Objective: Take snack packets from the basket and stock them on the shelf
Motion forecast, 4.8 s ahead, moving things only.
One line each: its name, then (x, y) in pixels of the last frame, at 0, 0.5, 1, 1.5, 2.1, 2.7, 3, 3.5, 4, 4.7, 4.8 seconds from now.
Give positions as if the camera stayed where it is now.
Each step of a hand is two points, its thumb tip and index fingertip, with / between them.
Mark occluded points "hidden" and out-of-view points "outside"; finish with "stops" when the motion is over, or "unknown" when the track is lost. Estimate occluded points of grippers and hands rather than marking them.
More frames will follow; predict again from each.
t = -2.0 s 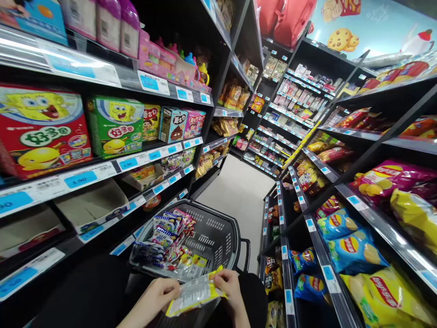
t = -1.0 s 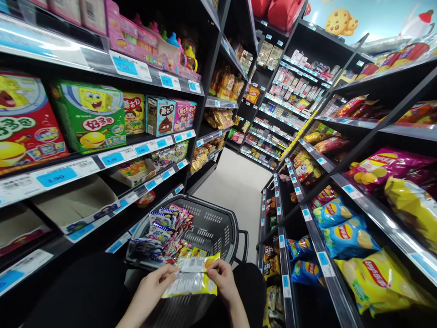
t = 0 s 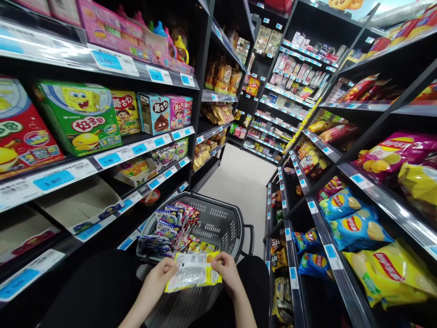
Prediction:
yellow snack packet: (194, 271) (198, 265) (200, 267) (202, 269) (201, 266) (204, 258) (184, 234) hidden hidden hidden hidden
yellow snack packet: hidden hidden hidden hidden hidden hidden hidden hidden hidden (178, 244) (186, 259)
left hand: (184, 264)/(176, 270) (181, 265)/(185, 258) (182, 266)/(174, 284) (184, 267)/(185, 267) (180, 268)/(186, 264) (187, 296)/(190, 280) (184, 325)/(184, 307) (180, 318)/(182, 305) (194, 319)/(195, 304) (150, 250)/(172, 241) (170, 256)/(180, 246)
right hand: (211, 263)/(216, 263) (226, 257)/(220, 257) (217, 261)/(219, 271) (225, 258)/(221, 256) (224, 261)/(218, 263) (213, 249)/(213, 250) (187, 228)/(185, 232) (154, 235)/(156, 230) (124, 173)/(123, 171) (191, 235)/(181, 236) (199, 255)/(188, 255)

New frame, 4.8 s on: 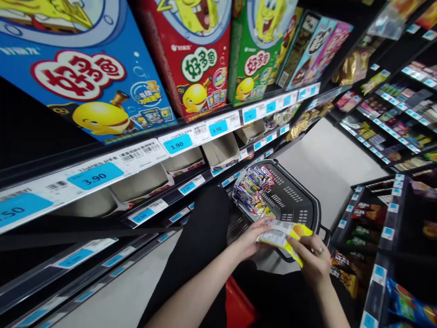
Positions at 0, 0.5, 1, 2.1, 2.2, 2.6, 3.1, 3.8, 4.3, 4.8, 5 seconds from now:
yellow snack packet: (283, 237) (287, 249) (286, 247) (298, 244) (295, 242) (291, 242) (292, 251) (292, 244) (287, 244) stops
left hand: (272, 225)/(274, 216) (280, 250)/(280, 227) (279, 239)/(275, 241) (282, 249)/(284, 240) (281, 243)/(278, 243) (274, 235)/(270, 244) (282, 243)/(278, 235) (274, 235)/(278, 235) (281, 239)/(275, 238) (279, 240)/(274, 240) (276, 237)/(273, 239)
right hand: (297, 243)/(289, 238) (302, 262)/(299, 244) (301, 252)/(298, 254) (318, 261)/(312, 250) (311, 254)/(305, 250) (307, 250)/(303, 258) (310, 256)/(308, 243) (312, 255)/(309, 247) (304, 251)/(299, 240) (305, 249)/(299, 244) (305, 251)/(299, 244)

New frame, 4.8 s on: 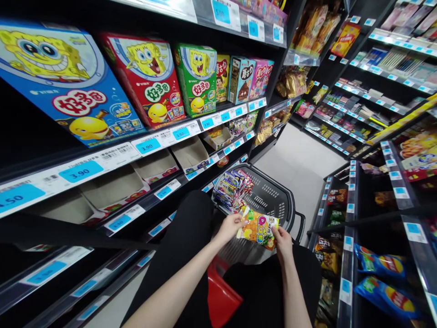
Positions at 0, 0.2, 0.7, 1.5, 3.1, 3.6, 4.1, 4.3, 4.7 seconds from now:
yellow snack packet: (257, 228) (257, 227) (259, 225) (248, 215) hidden hidden hidden hidden hidden
yellow snack packet: hidden hidden hidden hidden hidden (233, 197) (250, 228) (248, 229) (248, 225)
left hand: (249, 223)/(246, 225) (247, 222)/(246, 226) (243, 215)/(245, 226) (242, 228)/(245, 234) (253, 240)/(251, 239) (218, 197)/(230, 195) (244, 227)/(247, 213) (244, 227)/(246, 219) (243, 221)/(244, 223)
right hand: (273, 227)/(270, 226) (272, 228)/(269, 226) (273, 233)/(271, 230) (258, 209)/(255, 211) (212, 128)/(213, 129) (237, 194)/(233, 196) (266, 230)/(260, 225) (260, 234)/(259, 226) (259, 226)/(258, 225)

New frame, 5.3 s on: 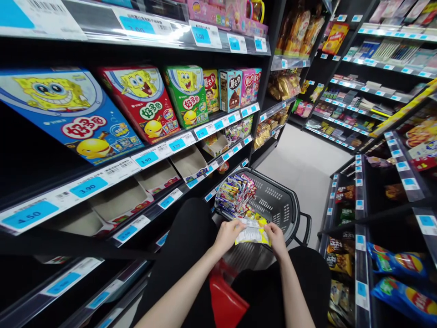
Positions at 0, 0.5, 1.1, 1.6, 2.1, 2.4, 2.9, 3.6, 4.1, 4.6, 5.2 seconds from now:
yellow snack packet: (252, 231) (256, 231) (256, 228) (256, 224) (255, 227) (258, 222) (256, 226) (258, 223) (255, 231) stops
left hand: (244, 226)/(244, 231) (245, 223)/(246, 222) (242, 223)/(240, 232) (240, 216)/(242, 222) (239, 223)/(239, 224) (238, 217)/(240, 224) (243, 222)/(241, 218) (241, 226)/(244, 221) (240, 223)/(236, 231) (239, 227)/(241, 223) (242, 223)/(238, 231)
right hand: (264, 225)/(267, 231) (268, 226)/(269, 223) (267, 226)/(271, 236) (275, 223)/(270, 226) (268, 227)/(269, 225) (271, 227)/(270, 226) (268, 227)/(271, 221) (275, 227)/(272, 223) (269, 228)/(274, 237) (275, 227)/(271, 224) (270, 226)/(270, 233)

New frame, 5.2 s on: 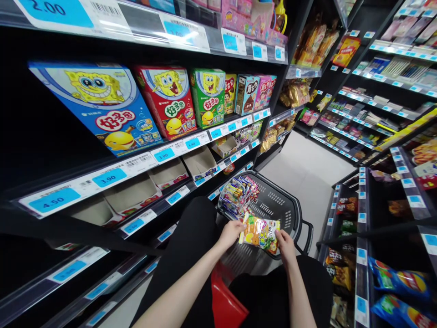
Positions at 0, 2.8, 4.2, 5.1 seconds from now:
yellow snack packet: (259, 232) (233, 193) hidden hidden
left hand: (247, 225)/(243, 233) (259, 263)/(261, 254) (252, 227)/(252, 225) (248, 228)/(253, 223)

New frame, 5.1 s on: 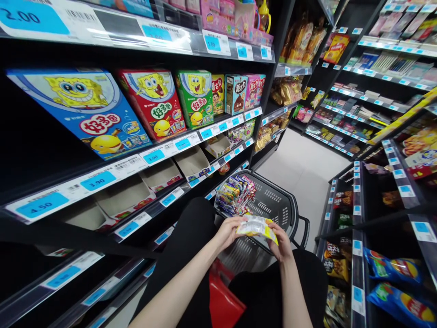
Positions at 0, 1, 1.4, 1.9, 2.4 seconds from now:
left hand: (242, 226)/(247, 221) (241, 217)/(247, 221) (244, 223)/(242, 214) (239, 219)/(243, 216) (244, 221)/(243, 212)
right hand: (272, 230)/(270, 228) (276, 228)/(270, 226) (267, 229)/(270, 217) (268, 228)/(268, 226) (268, 226)/(273, 216)

